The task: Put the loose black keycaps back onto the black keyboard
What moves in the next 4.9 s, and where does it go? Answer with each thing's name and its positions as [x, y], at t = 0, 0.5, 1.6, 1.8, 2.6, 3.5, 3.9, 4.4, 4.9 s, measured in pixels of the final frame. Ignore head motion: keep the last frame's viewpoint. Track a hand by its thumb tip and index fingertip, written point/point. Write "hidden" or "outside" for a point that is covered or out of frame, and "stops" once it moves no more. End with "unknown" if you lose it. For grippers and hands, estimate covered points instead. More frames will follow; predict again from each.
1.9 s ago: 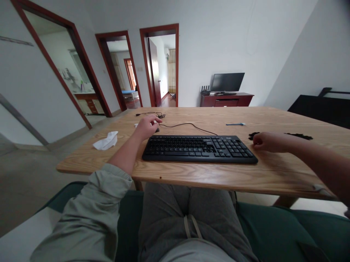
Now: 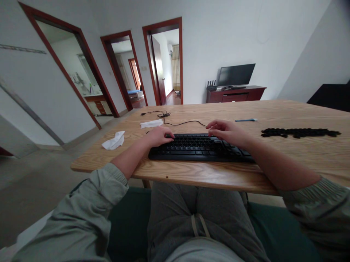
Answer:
black keycap: hidden hidden hidden hidden hidden hidden hidden [283, 131] [222, 118]
left hand: [173, 139]/[173, 139] [172, 140]/[172, 141] [170, 140]/[174, 141] [167, 141]/[173, 142] [171, 140]/[174, 141] [172, 139]/[174, 140] [169, 140]/[174, 141] [164, 138]/[173, 140] [178, 132]/[185, 125]
right hand: [207, 132]/[207, 130] [253, 120]/[253, 121] [280, 138]/[282, 138] [281, 138]/[284, 137] [281, 137]/[282, 136] [282, 136]/[282, 136] [285, 137]/[286, 134] [285, 132]/[285, 128] [222, 115]/[220, 114]

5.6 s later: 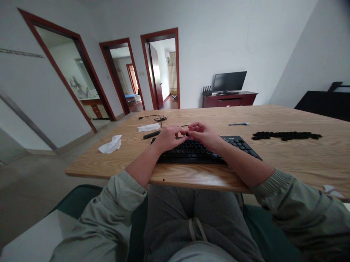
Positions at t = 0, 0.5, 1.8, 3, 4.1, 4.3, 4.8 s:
black keycap: [187, 134] [183, 133] [168, 139] hidden hidden hidden hidden
black keycap: hidden hidden hidden hidden [197, 124] [192, 127] [191, 131]
left hand: [187, 138]/[189, 134] [183, 137]/[185, 132] [174, 142]/[174, 142] [171, 143]/[173, 145] [192, 132]/[195, 123] [192, 131]/[192, 126] [191, 134]/[191, 130]
right hand: [188, 133]/[189, 129] [190, 130]/[191, 129] [227, 126]/[226, 126] [274, 129]/[274, 128] [200, 125]/[201, 123] [194, 125]/[194, 126] [191, 134]/[192, 133]

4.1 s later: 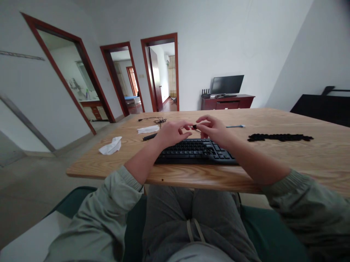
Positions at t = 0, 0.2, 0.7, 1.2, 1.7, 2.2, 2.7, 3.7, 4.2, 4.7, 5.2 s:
black keycap: [195, 127] [190, 129] [190, 134] [189, 135] [172, 141] hidden hidden hidden hidden hidden hidden
black keycap: hidden hidden hidden hidden hidden hidden hidden hidden [252, 140] [252, 140] [210, 139]
left hand: [190, 134]/[193, 126] [190, 133]/[190, 128] [189, 136]/[189, 132] [190, 135]/[188, 135] [176, 145]/[177, 144] [177, 145]/[178, 145] [176, 145]/[177, 146] [173, 146]/[176, 148] [173, 144]/[177, 146] [166, 133]/[169, 132] [194, 141]/[195, 141]
right hand: [197, 127]/[199, 126] [192, 128]/[192, 128] [189, 136]/[191, 135] [191, 137]/[189, 137] [197, 134]/[197, 131] [202, 133]/[201, 131] [274, 129]/[274, 128] [283, 131]/[283, 132] [258, 144]/[253, 141] [250, 143]/[251, 141] [211, 142]/[209, 139]

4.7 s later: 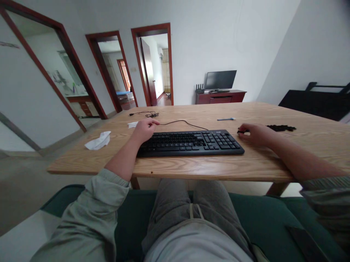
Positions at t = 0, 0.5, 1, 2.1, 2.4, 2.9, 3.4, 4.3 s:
black keycap: [240, 132] [200, 131] [198, 132] [143, 140] [142, 140] [142, 140] [142, 139] hidden
left hand: [156, 126]/[160, 125] [184, 133]/[186, 133] [199, 136]/[198, 134] [143, 141]/[144, 140] [143, 141]/[144, 142] [143, 142]/[145, 142] [143, 141]/[143, 138] [142, 142]/[145, 141]
right hand: [238, 134]/[239, 132] [201, 134]/[199, 131] [200, 136]/[200, 134] [210, 132]/[209, 132] [210, 133]/[210, 134] [209, 134]/[209, 136] stops

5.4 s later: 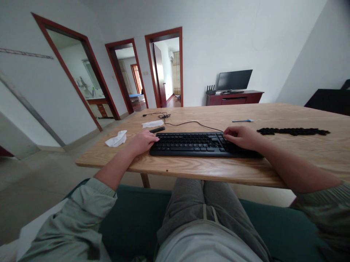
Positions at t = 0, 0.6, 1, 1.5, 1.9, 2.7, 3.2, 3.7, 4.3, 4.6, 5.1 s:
right hand: [225, 137]/[226, 139] [225, 137]/[226, 138] [225, 137]/[226, 139] [225, 137]/[225, 139] [224, 137]/[225, 138] [225, 137]/[225, 139] [224, 137]/[225, 139] [224, 137]/[225, 139] [175, 141]/[171, 142] [161, 143]/[159, 143] [160, 139]/[159, 141]

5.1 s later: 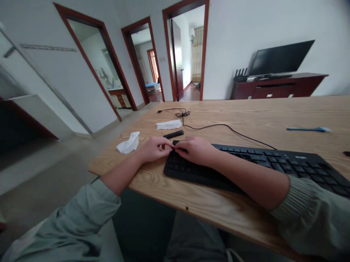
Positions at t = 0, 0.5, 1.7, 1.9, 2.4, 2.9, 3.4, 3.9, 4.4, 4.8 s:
black keycap: hidden hidden hidden hidden hidden outside [279, 133] [213, 144] stops
left hand: [170, 150]/[173, 148] [171, 153]/[174, 151] [165, 151]/[176, 150] [166, 152]/[178, 150] [178, 117]/[184, 116] [176, 121]/[181, 120] [190, 122]/[191, 121] [213, 148]/[214, 142] [211, 149]/[213, 146] [212, 146]/[210, 140]
right hand: [177, 151]/[176, 152] [180, 153]/[177, 153] [191, 151]/[178, 150] [262, 121]/[249, 114] outside outside/[349, 159] [277, 142]/[283, 139] [216, 148]/[213, 144] [215, 151]/[210, 145] [217, 150]/[210, 146]

